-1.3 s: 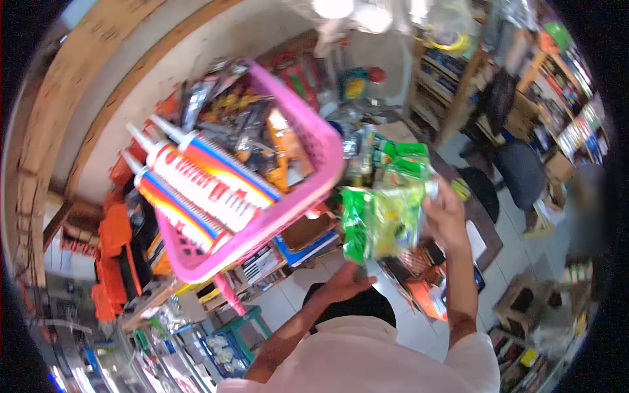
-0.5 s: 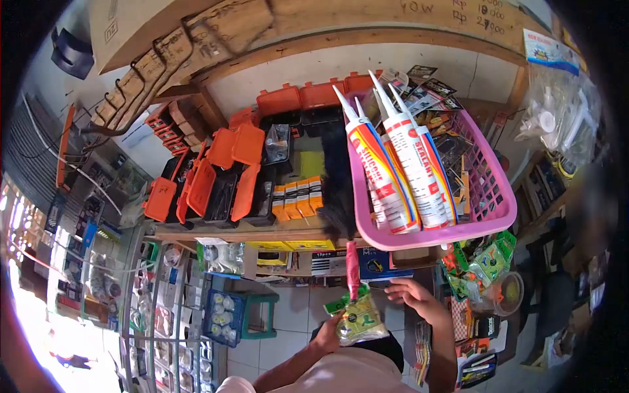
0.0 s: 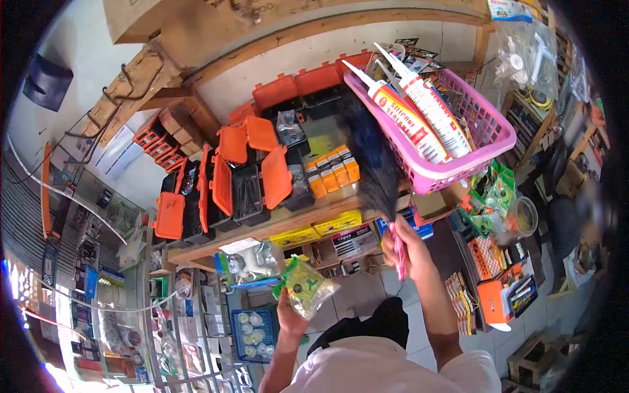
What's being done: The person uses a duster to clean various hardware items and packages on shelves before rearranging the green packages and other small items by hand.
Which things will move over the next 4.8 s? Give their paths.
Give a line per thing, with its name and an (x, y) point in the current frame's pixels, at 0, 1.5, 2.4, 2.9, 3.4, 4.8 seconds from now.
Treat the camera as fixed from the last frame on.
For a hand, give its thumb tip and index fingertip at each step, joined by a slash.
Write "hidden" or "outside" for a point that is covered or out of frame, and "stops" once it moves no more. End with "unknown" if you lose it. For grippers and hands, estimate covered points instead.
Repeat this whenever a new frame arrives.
green CISAL packet with yellow parts: (307, 287) (359, 180) (336, 203) (334, 229) (338, 221) (350, 246)
black feather duster with pink handle: (378, 177) (392, 249) (389, 206) (392, 235) (387, 251) (390, 245)
left hand: (285, 289)/(302, 278) (329, 210)/(349, 184) (340, 219)/(344, 204) (331, 239)/(335, 228) (313, 235)/(339, 208) (324, 258)/(344, 230)
right hand: (402, 222)/(388, 223) (448, 279)/(454, 282) (427, 275)/(429, 280) (434, 286)/(434, 290) (436, 289)/(437, 292) (436, 283)/(443, 289)

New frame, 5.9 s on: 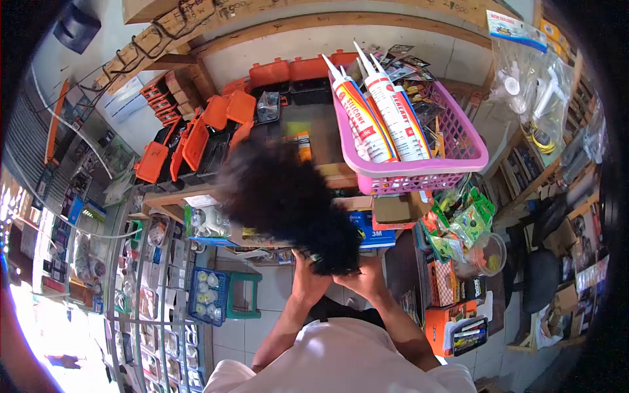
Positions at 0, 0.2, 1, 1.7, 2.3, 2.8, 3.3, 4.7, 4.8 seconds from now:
green CISAL packet with yellow parts: (314, 239) (320, 242) (284, 218) (291, 201) (316, 190) (313, 207) (288, 214) (288, 230) (291, 266)
black feather duster with pink handle: (295, 211) (265, 265) (349, 248) (329, 243) (324, 242) (317, 258) (338, 242) (308, 284) (331, 251)
left hand: (301, 250)/(325, 237) (306, 269)/(321, 255) (261, 223)/(285, 204) (276, 212)/(303, 194) (286, 221)/(306, 214) (274, 224)/(300, 209) (264, 218)/(291, 200) (291, 237)/(297, 229) (284, 239)/(293, 236)
right hand: (333, 273)/(342, 260) (329, 286)/(330, 266) (372, 305)/(370, 294) (373, 291)/(371, 285) (367, 289)/(368, 294) (362, 294)/(365, 302) (370, 299)/(368, 296) (366, 300)/(369, 299) (374, 297)/(379, 300)

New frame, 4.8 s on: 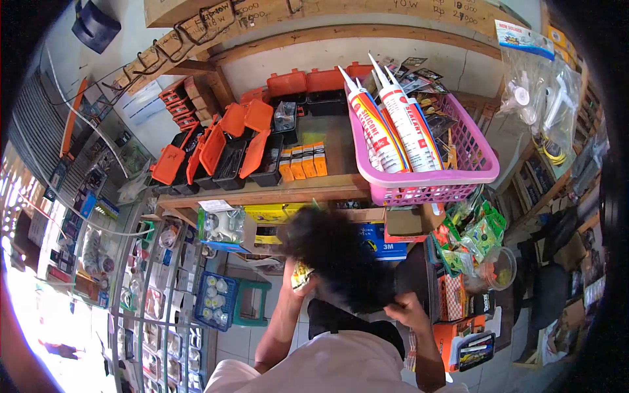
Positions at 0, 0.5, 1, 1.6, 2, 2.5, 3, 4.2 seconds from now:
green CISAL packet with yellow parts: (301, 273) (315, 269) (315, 221) (306, 260) (300, 284) (290, 281) (290, 288) (297, 291)
black feather duster with pink handle: (342, 260) (358, 245) (330, 270) (322, 285) (333, 269) (321, 261) (338, 173) (341, 197)
left hand: (296, 247)/(305, 244) (316, 266)/(320, 251) (305, 256)/(308, 240) (300, 287)/(313, 276) (291, 297)/(301, 291) (281, 293)/(293, 286) (289, 294)/(303, 286) (295, 290)/(297, 281)
right hand: (382, 308)/(387, 311) (397, 296)/(406, 303) (379, 305)/(387, 313) (382, 303)/(391, 308) (380, 295)/(391, 301) (367, 291)/(381, 300) (344, 211)/(343, 211) (350, 270)/(340, 271)

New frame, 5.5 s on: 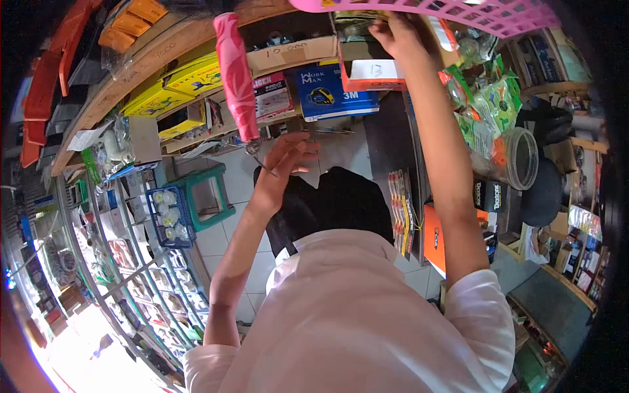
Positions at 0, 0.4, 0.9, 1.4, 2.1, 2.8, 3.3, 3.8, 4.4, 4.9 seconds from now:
black feather duster with pink handle: (228, 44) (228, 44) (228, 44) (228, 44) (228, 44) (228, 44) (228, 44) (228, 44) (215, 13) (256, 125)
green CISAL packets with dark round part: hidden hidden hidden hidden (524, 48) (591, 158) (465, 188) (158, 195) (85, 195) (81, 138)
left hand: (298, 146)/(306, 137) (314, 158)/(322, 146) (349, 135)/(355, 129) (381, 42)/(379, 28) (380, 10)/outside (396, 18)/outside (410, 228)/(429, 161) (146, 256)/(162, 193) (73, 226)/(81, 180) (69, 163)/(79, 124)
right hand: (389, 7)/(388, 7) (386, 4)/(391, 3) (489, 121)/(475, 104) (495, 45)/(501, 57) (532, 59)/(533, 66) (597, 212)/(586, 206) (497, 204)/(482, 186) (297, 146)/(302, 138) (275, 226)/(256, 163) (347, 253)/(341, 232)

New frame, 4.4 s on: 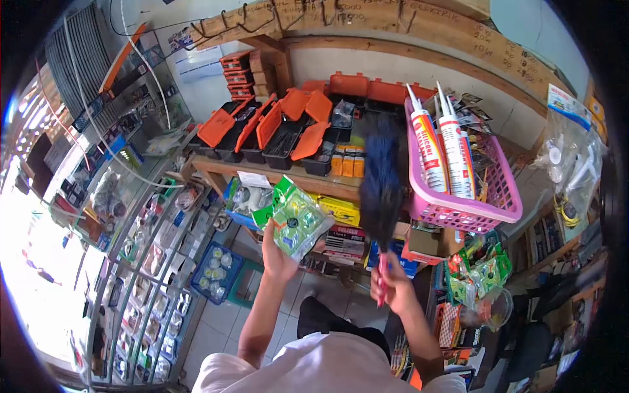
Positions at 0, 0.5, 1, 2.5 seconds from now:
black feather duster with pink handle: (382, 196) (359, 252) (381, 261) (365, 245)
green CISAL packets with dark round part: (296, 218) (316, 198) (340, 202) (335, 215)
left hand: (272, 221)/(294, 210) (298, 198)/(320, 192) (320, 198)/(341, 192) (321, 208)/(343, 206)
right hand: (386, 274)/(382, 258) (381, 325)/(382, 315) (394, 331)/(395, 321) (389, 317)/(387, 306)

